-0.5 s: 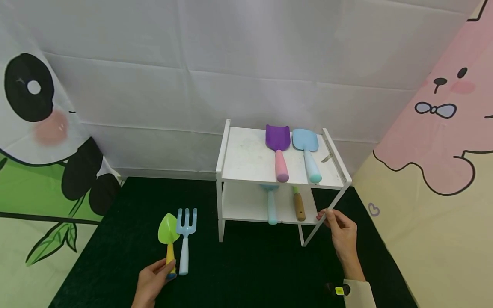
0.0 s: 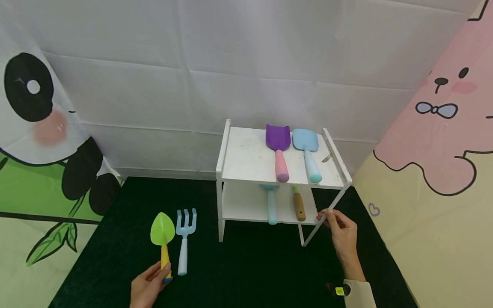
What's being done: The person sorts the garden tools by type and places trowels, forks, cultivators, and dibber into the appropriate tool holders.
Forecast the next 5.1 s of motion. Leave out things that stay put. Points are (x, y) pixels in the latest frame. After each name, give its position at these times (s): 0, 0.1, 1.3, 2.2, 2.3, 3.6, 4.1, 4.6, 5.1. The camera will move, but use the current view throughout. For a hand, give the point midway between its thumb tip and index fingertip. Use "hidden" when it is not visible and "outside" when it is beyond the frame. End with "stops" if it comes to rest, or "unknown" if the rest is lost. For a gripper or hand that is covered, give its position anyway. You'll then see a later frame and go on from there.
green trowel with yellow handle: (164, 244) (163, 241) (175, 237) (199, 233) (204, 233) (234, 191) (239, 177) (242, 174) (246, 164)
left hand: (162, 262) (161, 262) (169, 261) (189, 258) (192, 257) (221, 220) (227, 199) (230, 192) (234, 182)

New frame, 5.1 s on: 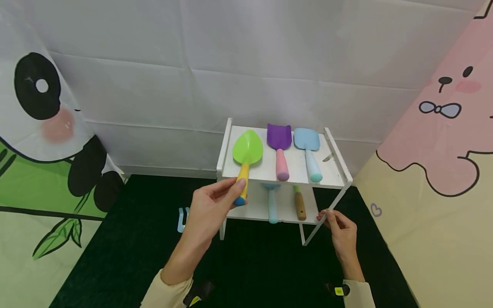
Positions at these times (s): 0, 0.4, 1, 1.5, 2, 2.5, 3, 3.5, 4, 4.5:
green trowel with yellow handle: (246, 163) (248, 156) (245, 153) (248, 149) stops
left hand: (234, 181) (239, 170) (242, 168) (242, 166) (240, 164) (235, 171) (225, 186) (211, 197) (200, 208) (189, 219)

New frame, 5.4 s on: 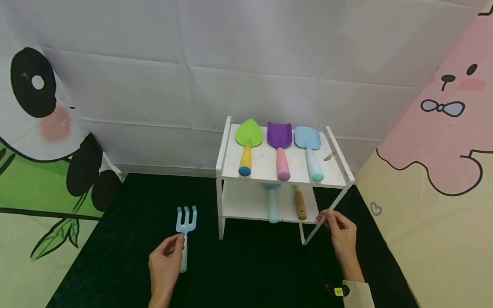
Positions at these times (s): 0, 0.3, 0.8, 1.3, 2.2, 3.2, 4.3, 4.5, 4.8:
light blue garden fork: (186, 235) (186, 235) (186, 235) (185, 236) (187, 242) (191, 247) (205, 252) (210, 252) (219, 250)
left hand: (174, 233) (172, 238) (171, 245) (176, 250) (182, 257) (188, 265) (198, 270) (202, 269) (212, 268)

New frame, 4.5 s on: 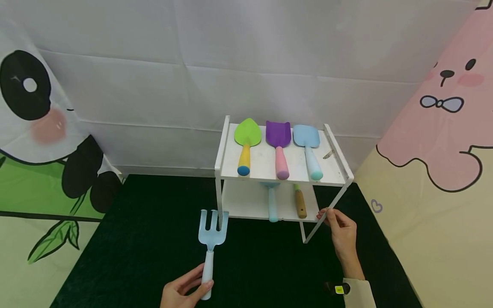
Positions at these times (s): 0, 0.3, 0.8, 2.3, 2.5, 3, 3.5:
light blue garden fork: (210, 252) (219, 250) (231, 242) (241, 199) (241, 196) (242, 193) (244, 192)
left hand: (203, 269) (213, 268) (223, 260) (235, 213) (236, 209) (239, 204) (240, 203)

